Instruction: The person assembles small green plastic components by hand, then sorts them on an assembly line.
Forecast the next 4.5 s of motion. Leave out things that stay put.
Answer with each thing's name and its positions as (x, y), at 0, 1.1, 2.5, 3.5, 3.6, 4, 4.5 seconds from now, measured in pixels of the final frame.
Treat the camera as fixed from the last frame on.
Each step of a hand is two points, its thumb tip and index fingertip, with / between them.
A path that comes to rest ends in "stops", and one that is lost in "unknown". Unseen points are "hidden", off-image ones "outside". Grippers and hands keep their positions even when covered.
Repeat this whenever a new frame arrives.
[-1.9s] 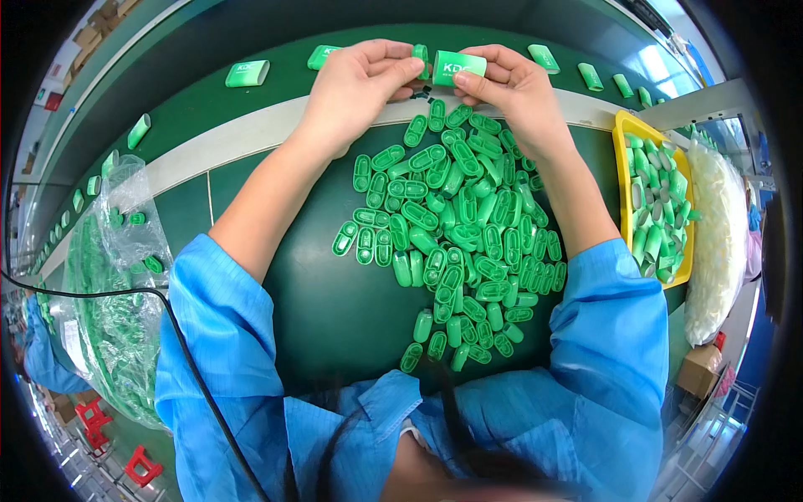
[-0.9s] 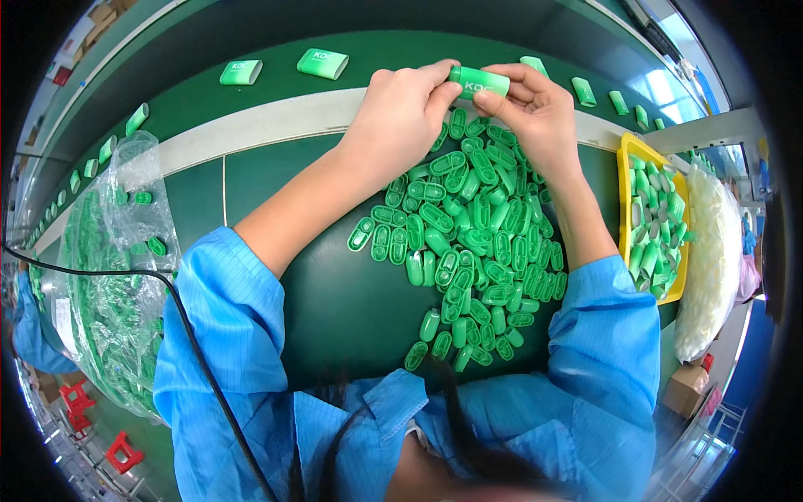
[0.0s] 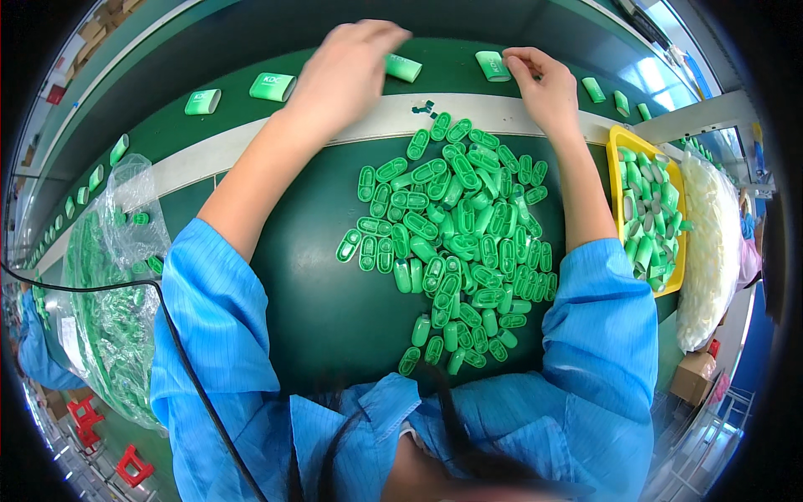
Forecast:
green KDC sleeve: (401, 68) (158, 146) stops
green KDC sleeve: (493, 67) (460, 92) (216, 109) stops
green KDC sleeve: (585, 92) (585, 92) (488, 73) (468, 95) (468, 93) (465, 95) (439, 66)
green KDC sleeve: (593, 89) (593, 89) (593, 89) (593, 89) (593, 89) (593, 89) (508, 63)
green oval cap: hidden (428, 84) (364, 56) hidden hidden hidden hidden
green oval cap: hidden hidden (463, 124) (438, 88) (440, 86) (438, 85) (415, 56)
left hand: (376, 53)/(385, 29) (429, 89)/(433, 68) (454, 128)/(461, 110) (436, 94)/(442, 74) (438, 94)/(444, 72) (437, 102)/(439, 75) (410, 57)/(412, 50)
right hand: (504, 63)/(507, 50) (459, 94)/(458, 80) (476, 63)/(488, 52) (468, 101)/(465, 80) (467, 101)/(467, 80) (465, 103)/(463, 80) (477, 53)/(481, 37)

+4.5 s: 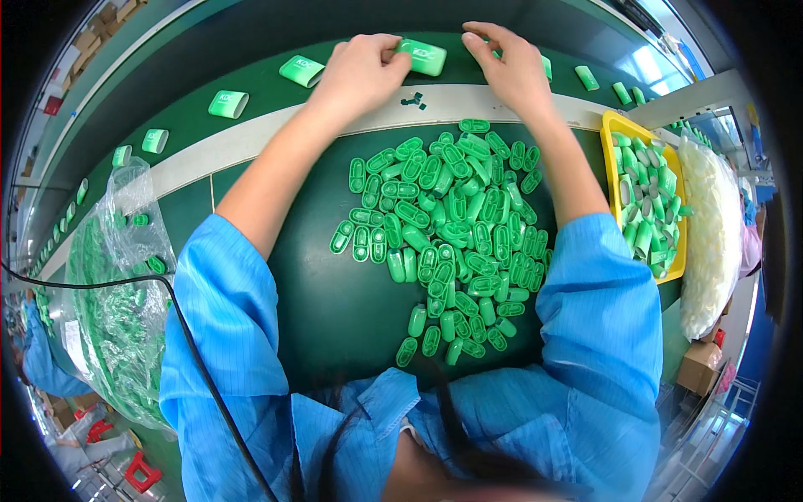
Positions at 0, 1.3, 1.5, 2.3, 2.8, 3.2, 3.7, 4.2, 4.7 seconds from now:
green KDC sleeve: (424, 58) (295, 74) stops
green KDC sleeve: (494, 53) (455, 82) (456, 81) (401, 55) (338, 62) stops
green KDC sleeve: (546, 68) (546, 68) (546, 68) (474, 56) (468, 61) (454, 64) (443, 74) (441, 77) (423, 58)
green oval cap: hidden (428, 77) (429, 76) (383, 51) hidden hidden hidden hidden hidden
green oval cap: hidden hidden hidden hidden (382, 166) (393, 70) (414, 69) (415, 73) (401, 53)
left hand: (398, 51)/(401, 46) (429, 85)/(427, 70) (430, 91)/(426, 68) (372, 43)/(377, 19) (370, 173)/(390, 157) (401, 72)/(412, 57) (419, 77)/(422, 63) (418, 89)/(414, 66) (400, 63)/(406, 51)
right hand: (465, 45)/(469, 29) (460, 91)/(459, 72) (462, 92)/(463, 69) (482, 42)/(493, 28) (464, 62)/(469, 50) (455, 71)/(456, 57) (446, 84)/(441, 66) (446, 87)/(445, 65) (445, 51)/(451, 36)

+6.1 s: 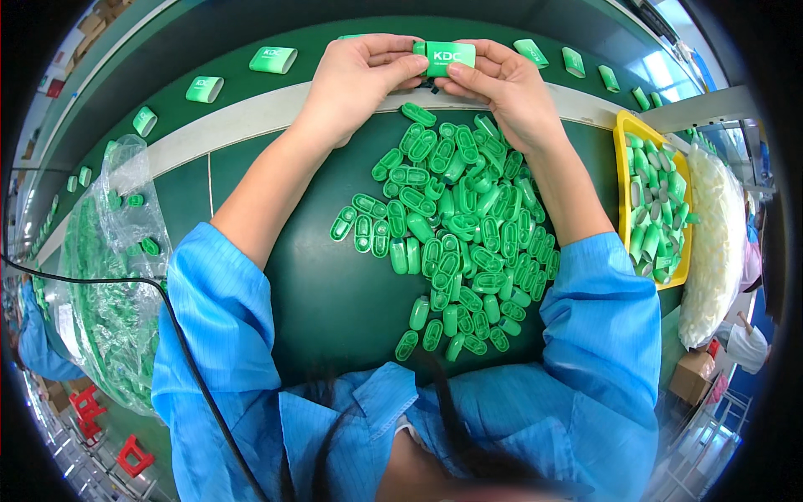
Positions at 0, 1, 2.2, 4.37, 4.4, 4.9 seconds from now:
green KDC sleeve: (450, 58) (450, 53) (290, 57) stops
green KDC sleeve: (531, 53) (531, 53) (453, 62) (403, 43) stops
green KDC sleeve: (573, 61) (573, 61) (573, 61) (452, 29) (459, 31) (454, 41)
left hand: (421, 59)/(420, 46) (422, 68)/(417, 41) (412, 60)/(416, 53) (409, 66)/(395, 55) (416, 82)/(403, 69) (420, 78)/(420, 67)
right hand: (454, 66)/(449, 49) (448, 68)/(448, 46) (458, 69)/(456, 54) (450, 35)/(455, 16) (453, 36)/(457, 19) (459, 61)/(457, 29)

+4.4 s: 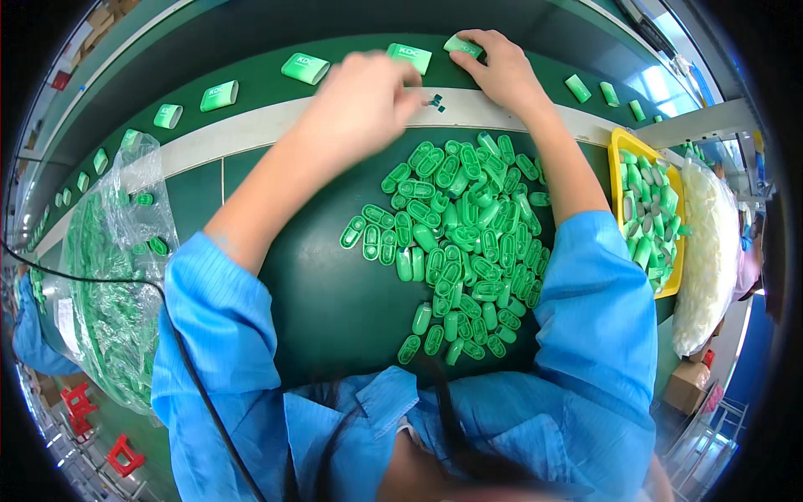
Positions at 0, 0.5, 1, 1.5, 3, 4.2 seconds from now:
green KDC sleeve: (463, 48) (460, 59) (452, 79) (448, 81) (292, 65) (292, 65)
green KDC sleeve: (477, 55) (477, 55) (477, 55) (477, 55) (456, 66) (441, 87)
green oval cap: hidden (384, 161) (384, 161) (384, 161) (387, 158) (420, 79)
left hand: (422, 99)/(409, 85) (426, 95)/(426, 83) (420, 80)/(415, 62) (423, 81)/(419, 58) (373, 160)/(392, 136) (427, 97)/(420, 80)
right hand: (457, 52)/(462, 35) (463, 77)/(461, 46) (454, 85)/(449, 65) (454, 89)/(451, 63) (454, 64)/(453, 48) (447, 96)/(447, 73)

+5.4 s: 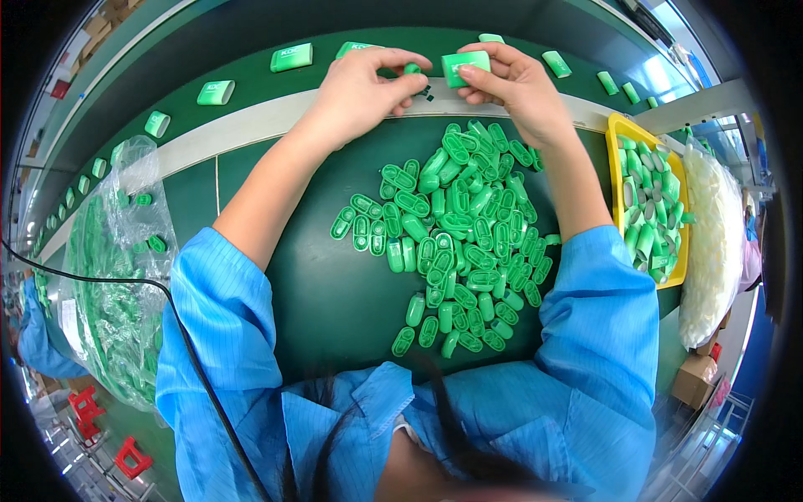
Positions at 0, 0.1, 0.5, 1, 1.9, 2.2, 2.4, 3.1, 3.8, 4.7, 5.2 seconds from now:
green KDC sleeve: (465, 68) (455, 73) (448, 75) (449, 77) (405, 39) (370, 43) (329, 47) stops
green KDC sleeve: (492, 39) (492, 39) (492, 39) (492, 39) (455, 38) (447, 38) (507, 47) (571, 80) (532, 54) (448, 54) (454, 55)
green oval cap: (412, 70) (412, 68) (420, 70) (428, 74) (384, 37) hidden hidden hidden hidden hidden hidden
green oval cap: hidden hidden hidden hidden hidden hidden hidden hidden (449, 91) (400, 42) (428, 47)
pile of green oval caps: (459, 232) (459, 232) (459, 232) (459, 232) (459, 232) (459, 232) (459, 232) (469, 210) (453, 212) stops
left hand: (419, 87)/(423, 77) (423, 78)/(428, 69) (426, 80)/(425, 70) (429, 87)/(424, 68) (385, 42)/(387, 40) (371, 45)/(352, 18) (425, 263)/(454, 154) (428, 253)/(468, 179) (439, 95)/(445, 87) (401, 44)/(407, 37) (426, 57)/(428, 38)
right hand: (465, 71)/(459, 55) (451, 79)/(449, 61) (449, 84)/(446, 62) (454, 90)/(450, 63) (422, 53)/(433, 31) (447, 50)/(450, 19) (501, 54)/(515, 33) (519, 307)/(526, 254) (525, 51)/(532, 37) (449, 58)/(444, 50) (456, 61)/(450, 48)

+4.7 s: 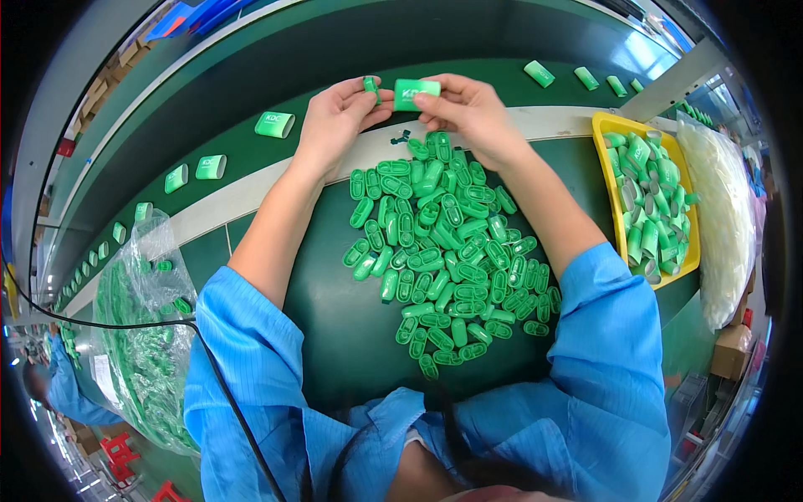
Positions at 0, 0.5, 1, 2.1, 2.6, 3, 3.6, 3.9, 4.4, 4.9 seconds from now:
green KDC sleeve: (417, 94) (423, 93) (427, 88) (315, 102) stops
green KDC sleeve: hidden hidden hidden (448, 78) (425, 90) (424, 90) (416, 86) (377, 82) (364, 104) hidden
green KDC sleeve: hidden hidden hidden (519, 77) (519, 77) (519, 77) (519, 77) (513, 67) (459, 83) (407, 97)
green oval cap: (371, 89) (397, 91) (403, 86) hidden hidden hidden hidden hidden hidden hidden
green oval cap: hidden hidden hidden (394, 100) (389, 81) (398, 88) (393, 85) hidden hidden hidden
left hand: (372, 92)/(378, 82) (397, 102)/(396, 81) (402, 106)/(403, 72) (402, 104)/(409, 83) (390, 90)/(394, 78) (401, 102)/(395, 82) (403, 99)/(395, 84) (381, 90)/(361, 66) (400, 114)/(407, 94) (392, 98)/(388, 80)
right hand: (418, 98)/(414, 89) (425, 100)/(419, 87) (424, 99)/(426, 77) (452, 75)/(451, 67) (428, 96)/(423, 86) (427, 98)/(422, 80) (422, 95)/(420, 71) (489, 55)/(498, 37) (459, 81)/(454, 59) (428, 92)/(420, 81)

